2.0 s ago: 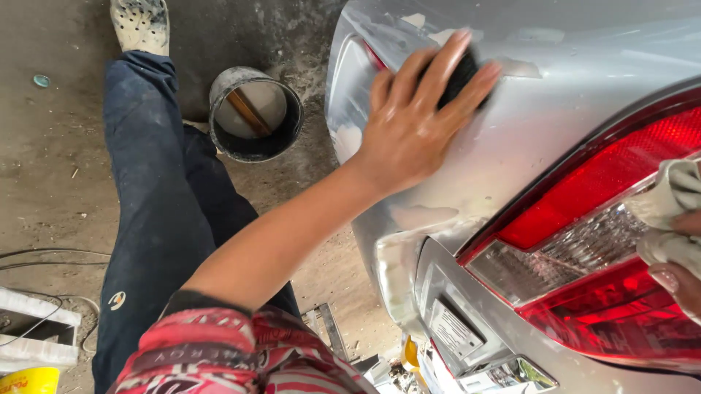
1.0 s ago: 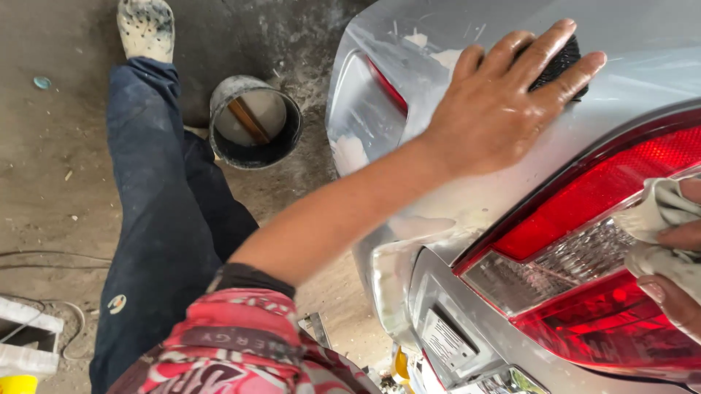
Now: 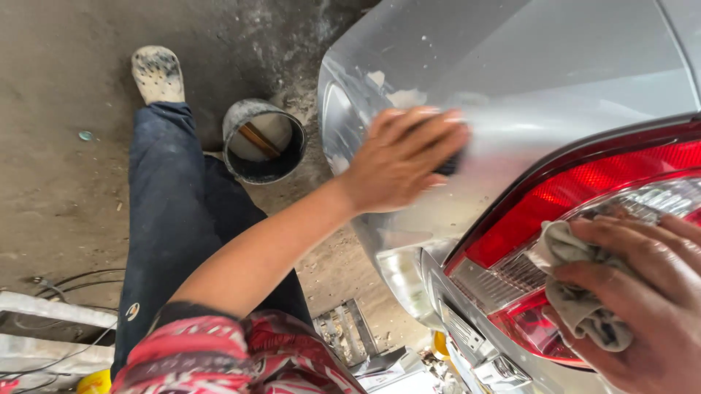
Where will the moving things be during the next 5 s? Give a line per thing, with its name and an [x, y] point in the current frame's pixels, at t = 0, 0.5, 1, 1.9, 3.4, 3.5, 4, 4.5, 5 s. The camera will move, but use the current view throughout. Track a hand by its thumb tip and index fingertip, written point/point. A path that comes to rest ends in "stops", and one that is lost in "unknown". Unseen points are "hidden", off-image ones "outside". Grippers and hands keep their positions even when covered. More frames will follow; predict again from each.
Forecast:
black sanding block: [444, 151] [517, 134] [433, 137] [468, 132] [446, 117] [515, 111] [489, 117] [395, 107] [454, 103]
grey cloth rag: [580, 285] [599, 286] [596, 287] [587, 286] [586, 277] [592, 282] [590, 277] [588, 278] [578, 269]
left hand: [444, 179]/[462, 129] [502, 173]/[538, 114] [445, 179]/[474, 124] [478, 167]/[493, 115] [450, 147]/[466, 96] [504, 136]/[521, 78] [484, 148]/[508, 94] [402, 139]/[412, 89] [458, 138]/[467, 88]
right hand: [558, 301]/[567, 264] [578, 309]/[585, 264] [577, 310]/[582, 268] [564, 310]/[574, 269] [581, 314]/[575, 265] [584, 314]/[579, 263] [593, 320]/[581, 272] [579, 318]/[576, 262] [568, 294]/[573, 265]

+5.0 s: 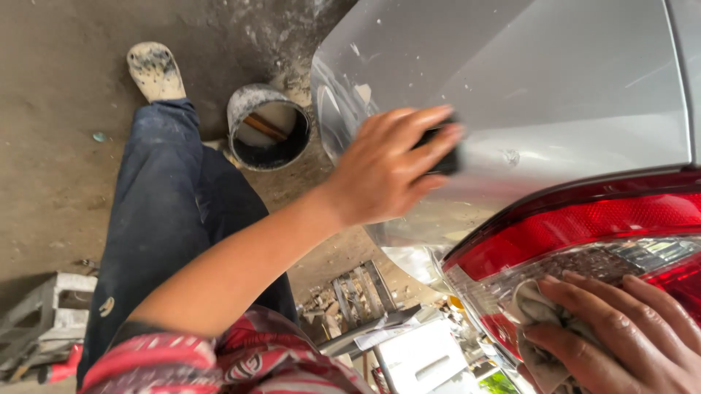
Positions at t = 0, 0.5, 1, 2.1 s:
black sanding block: [439, 148] [462, 132] [479, 198] [172, 166]
grey cloth rag: [548, 333] [542, 330] [559, 344] hidden
left hand: [444, 184]/[453, 132] [470, 166]/[480, 117] [470, 224]/[482, 191] [164, 154]/[174, 155]
right hand: [536, 354]/[542, 329] [535, 355]/[541, 330] [526, 359]/[542, 330] [254, 116]/[270, 106]

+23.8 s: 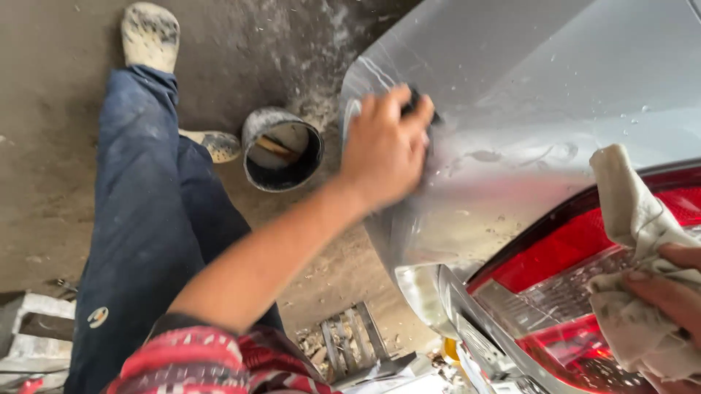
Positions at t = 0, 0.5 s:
black sanding block: [417, 113] [451, 96]
left hand: [423, 139]/[432, 103] [458, 127]/[463, 93]

